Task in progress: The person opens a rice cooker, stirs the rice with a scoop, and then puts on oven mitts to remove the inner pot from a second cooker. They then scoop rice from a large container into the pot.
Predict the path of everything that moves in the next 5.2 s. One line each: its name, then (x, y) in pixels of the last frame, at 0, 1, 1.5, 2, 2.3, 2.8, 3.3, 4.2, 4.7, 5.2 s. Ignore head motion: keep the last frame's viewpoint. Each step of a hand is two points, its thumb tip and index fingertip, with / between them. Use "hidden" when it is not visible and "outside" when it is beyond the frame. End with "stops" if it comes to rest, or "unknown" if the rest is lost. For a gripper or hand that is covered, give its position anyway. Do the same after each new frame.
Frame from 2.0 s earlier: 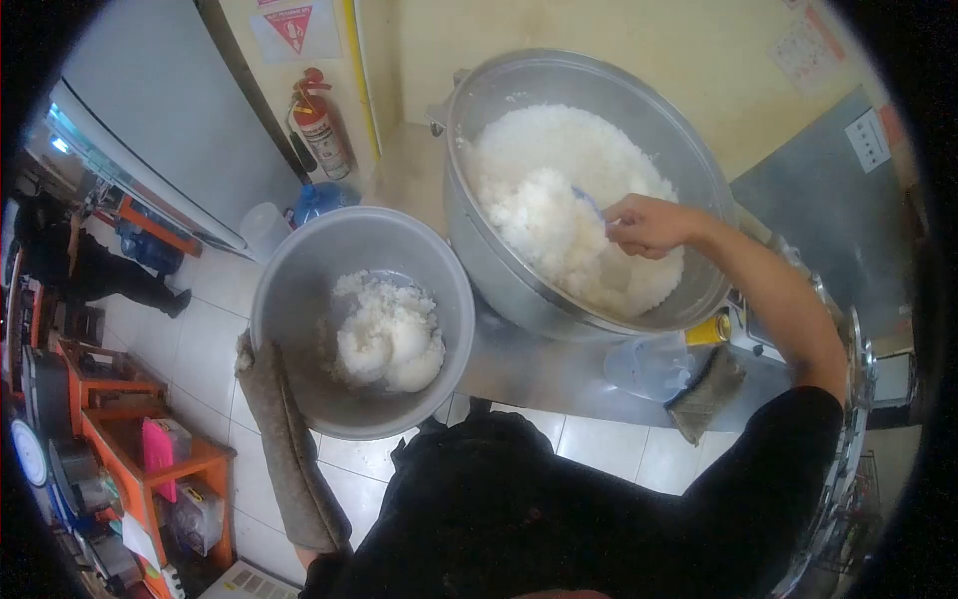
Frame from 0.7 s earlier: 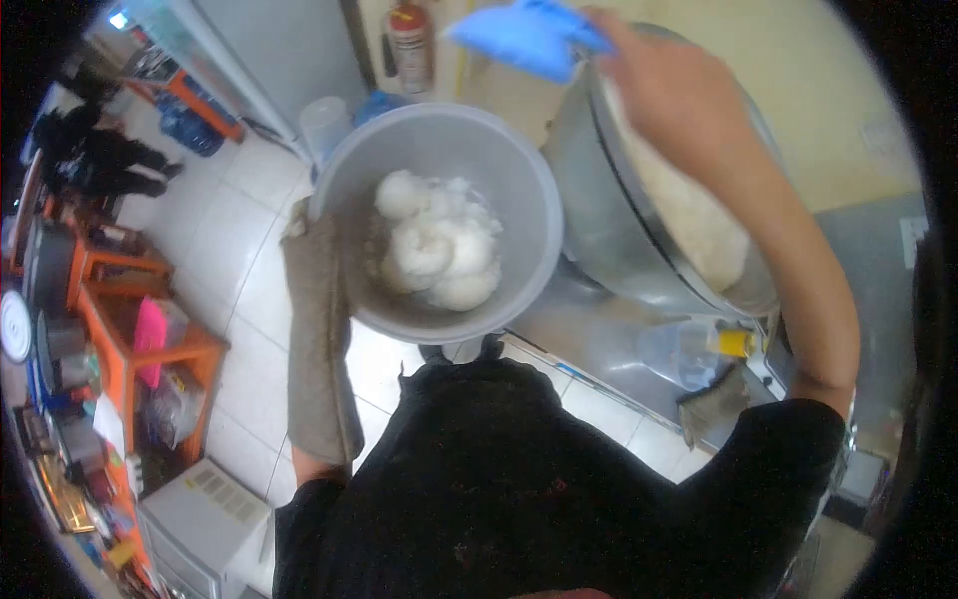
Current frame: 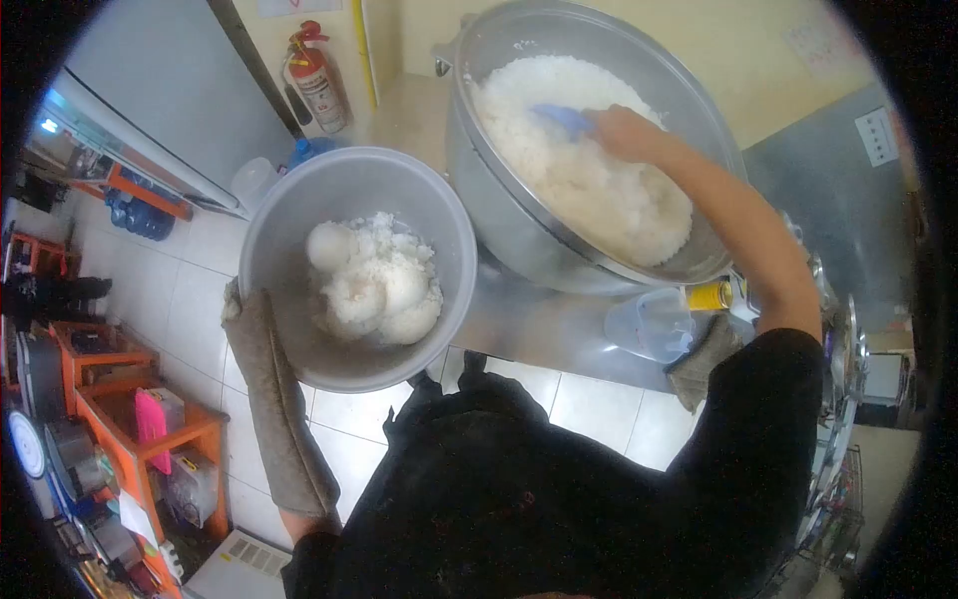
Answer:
grey rice cooker inner pot: (359, 270) (358, 262) (351, 265) (331, 282) (347, 274) (359, 269) (354, 271) (356, 263) (336, 278) (348, 273)
blue plastic rice scoop: (566, 120) (597, 138) (635, 63) (319, 211) (582, 37) (625, 153) (601, 173) (647, 90) (312, 236) (618, 75)
left hand: (258, 286)/(261, 273) (257, 277)/(257, 262) (254, 280)/(254, 264) (240, 295)/(243, 273) (249, 288)/(252, 272) (259, 288)/(263, 271) (255, 288)/(258, 271) stops
right hand: (592, 125)/(590, 119) (620, 162)/(606, 160) (637, 74)/(636, 82) (372, 178)/(336, 147) (629, 38)/(641, 29) (657, 157)/(665, 155) (612, 174)/(607, 166) (653, 99)/(655, 105) (364, 194)/(320, 170) (649, 65)/(649, 52)

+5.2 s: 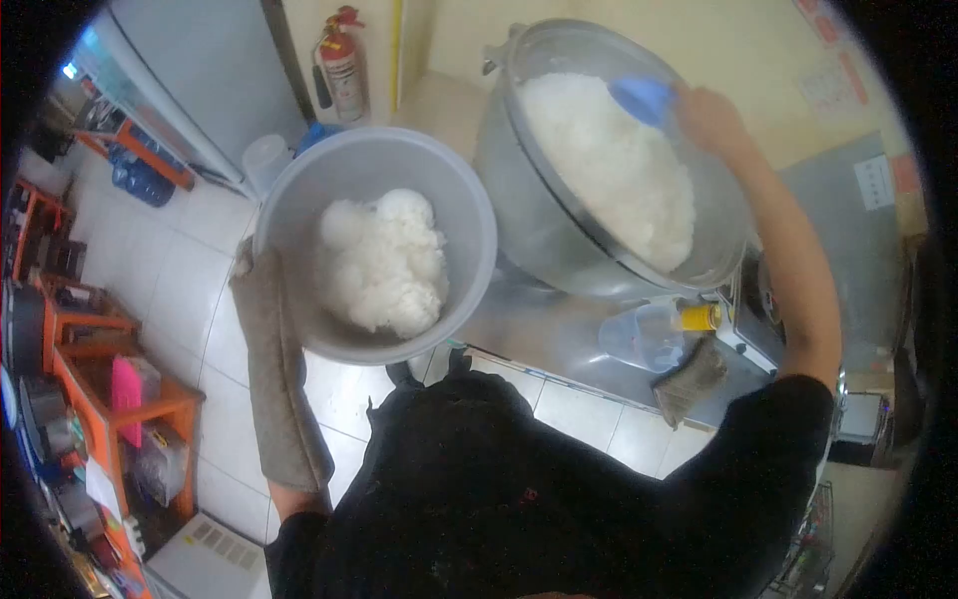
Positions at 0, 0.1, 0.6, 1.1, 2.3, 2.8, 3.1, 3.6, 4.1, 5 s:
blue plastic rice scoop: (644, 100) (669, 132) (621, 161) (603, 182) (586, 39) (388, 97) (674, 123) (654, 203) (669, 234) (693, 132)
right hand: (674, 95)/(675, 84) (690, 127)/(692, 118) (645, 163)/(646, 158) (622, 187)/(618, 180) (584, 46)/(587, 52) (460, 85)/(450, 60) (699, 116)/(701, 107) (681, 208)/(683, 203) (664, 234)/(663, 229) (688, 128)/(710, 143)

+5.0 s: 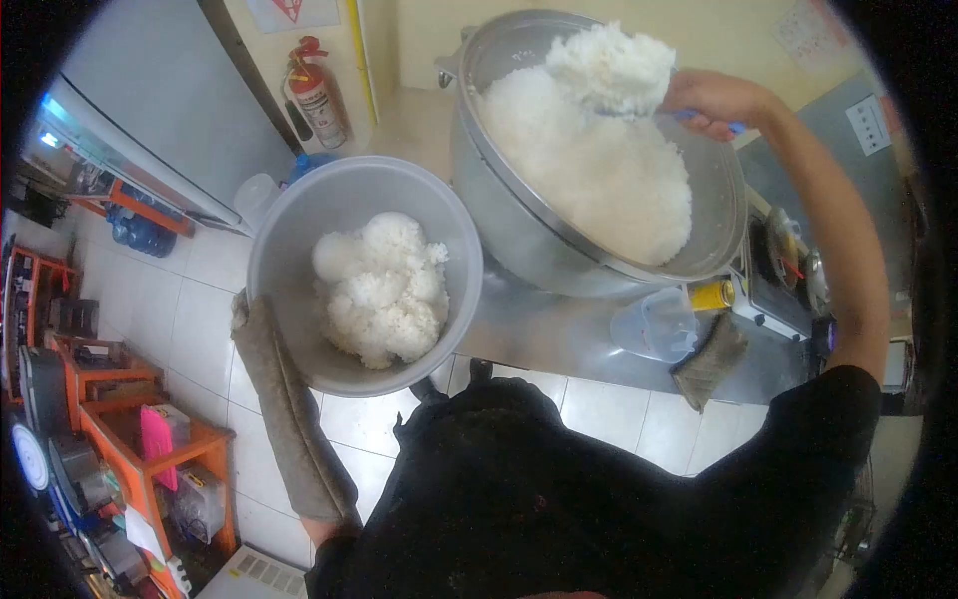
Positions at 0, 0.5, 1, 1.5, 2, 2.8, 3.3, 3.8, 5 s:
blue plastic rice scoop: (668, 109) (326, 247) (586, 66) (570, 99) (588, 176) (651, 139) (328, 196) (495, 33) (563, 129)
right hand: (662, 106)/(688, 118) (374, 225)/(349, 198) (617, 56)/(616, 41) (594, 102)/(591, 88) (606, 190)/(596, 169) (647, 144)/(648, 153) (387, 162)/(351, 141) (552, 35)/(546, 12) (586, 138)/(579, 122)

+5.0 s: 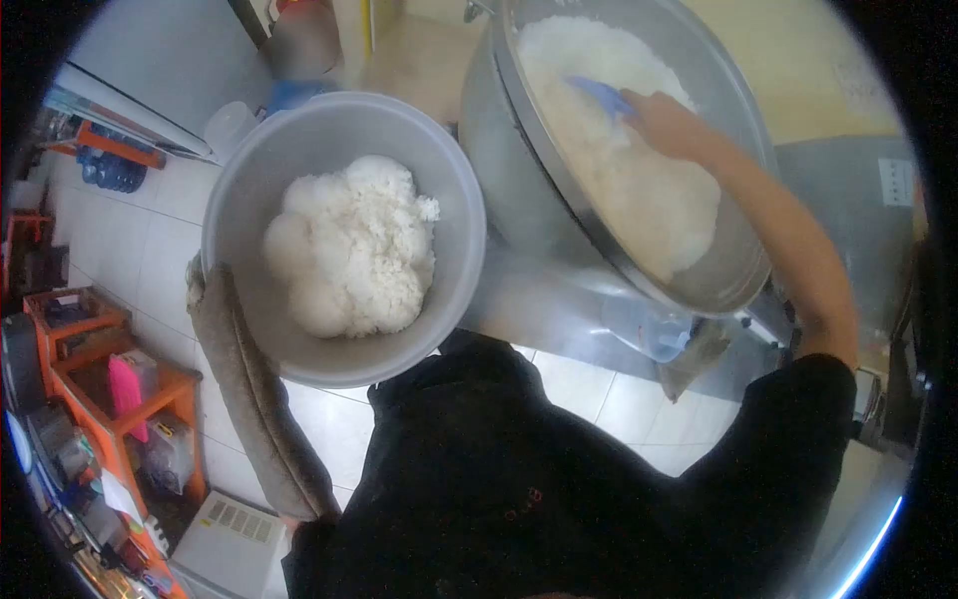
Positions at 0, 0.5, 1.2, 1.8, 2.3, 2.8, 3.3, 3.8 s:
grey rice cooker inner pot: (344, 240) (346, 244) (337, 262) (304, 288) (343, 238) (345, 230) stops
blue plastic rice scoop: (603, 97) (635, 165) (723, 64) (248, 168) (669, 61) (605, 60) (584, 69) (574, 68)
left hand: (220, 265)/(219, 245) (223, 269)/(224, 253) (212, 292)/(214, 262) (196, 307)/(202, 273) (213, 264)/(218, 246) (217, 240)/(228, 233) (216, 249)/(222, 233) (214, 235)/(225, 224)
right hand: (629, 115)/(623, 93) (664, 193)/(643, 160) (729, 100)/(706, 101) (337, 143)/(331, 83) (705, 76)/(705, 62) (628, 64)/(632, 65) (603, 83)/(607, 89) (590, 83)/(592, 89)

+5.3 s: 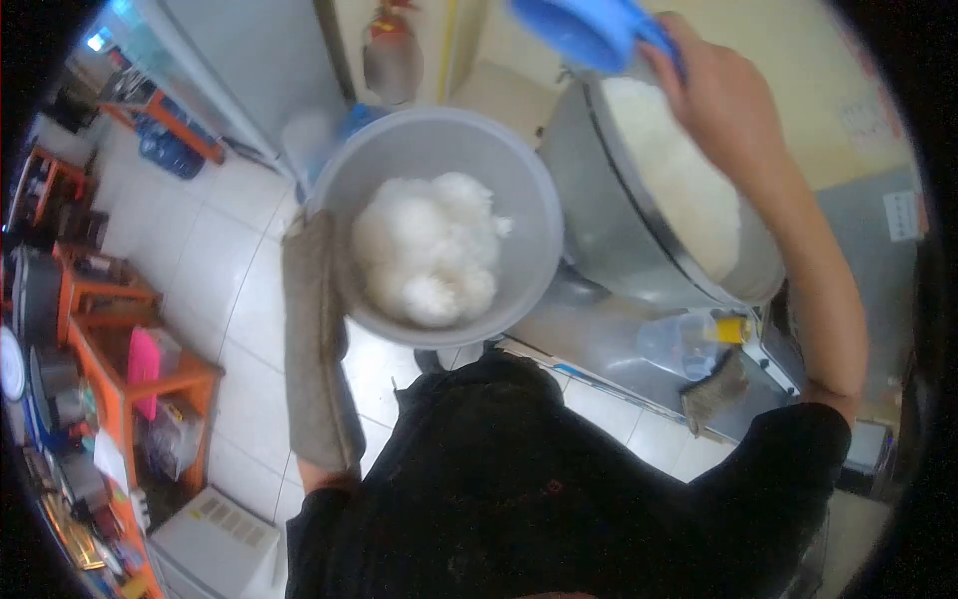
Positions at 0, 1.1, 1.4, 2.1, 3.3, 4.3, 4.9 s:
grey rice cooker inner pot: (436, 228) (461, 209) (449, 215) (443, 221) (450, 216) stops
blue plastic rice scoop: (587, 27) (656, 113) (611, 104) (648, 103) (680, 93) (618, 99) (675, 79)
left hand: (334, 210)/(339, 204) (367, 181)/(364, 177) (349, 183)/(343, 182) (344, 190)/(334, 185) (353, 183)/(351, 180) (343, 187)/(336, 180) (341, 187)/(331, 180)
right hand: (646, 65)/(648, 41) (693, 127)/(673, 102) (655, 102)/(629, 71) (678, 94)/(653, 73) (699, 105)/(703, 106) (656, 105)/(642, 82) (699, 95)/(692, 67)

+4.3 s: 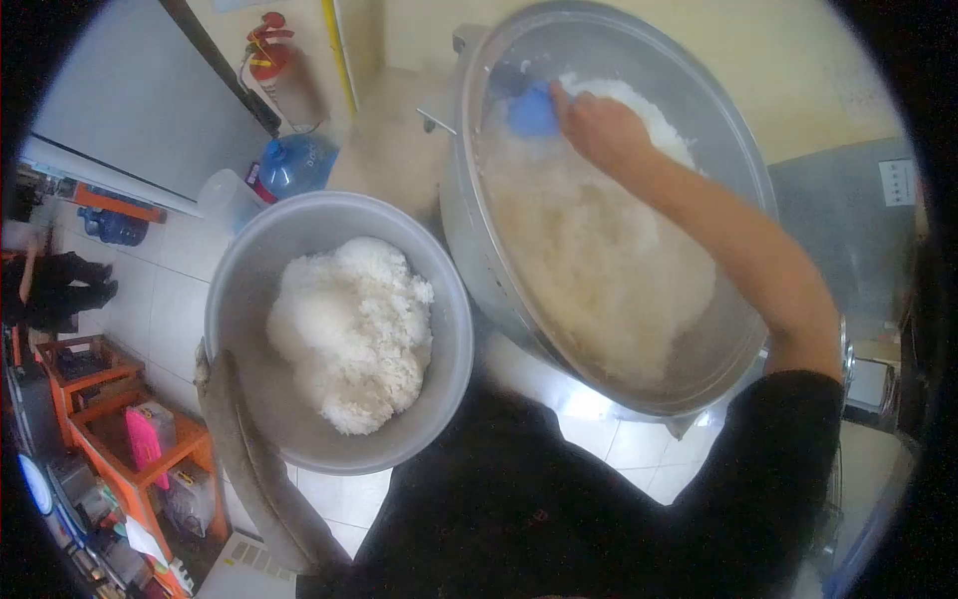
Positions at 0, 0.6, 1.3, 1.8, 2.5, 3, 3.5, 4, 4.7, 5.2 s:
grey rice cooker inner pot: (340, 332) (336, 333) (339, 331) (338, 332) (339, 331) (338, 332) (339, 332) (341, 334) (339, 353) (339, 393)
blue plastic rice scoop: (534, 111) (614, 71) (572, 151) (664, 89) (572, 160) (665, 114) (634, 113) (546, 125) (590, 235) (746, 174)
left hand: (223, 347)/(220, 326) (219, 354)/(214, 332) (220, 349)/(215, 331) (219, 349)/(214, 331) (220, 352)/(212, 331) (221, 350)/(215, 329) (224, 346)/(213, 328) (226, 347)/(222, 327) (217, 370)/(223, 348) (213, 417)/(219, 378)
right hand: (589, 110)/(566, 79) (652, 91)/(640, 48) (613, 140)/(593, 119) (705, 115)/(687, 74) (609, 160)/(591, 127) (709, 125)/(701, 100) (664, 127)/(666, 126) (581, 129)/(584, 116) (635, 251)/(625, 236) (747, 207)/(728, 203)

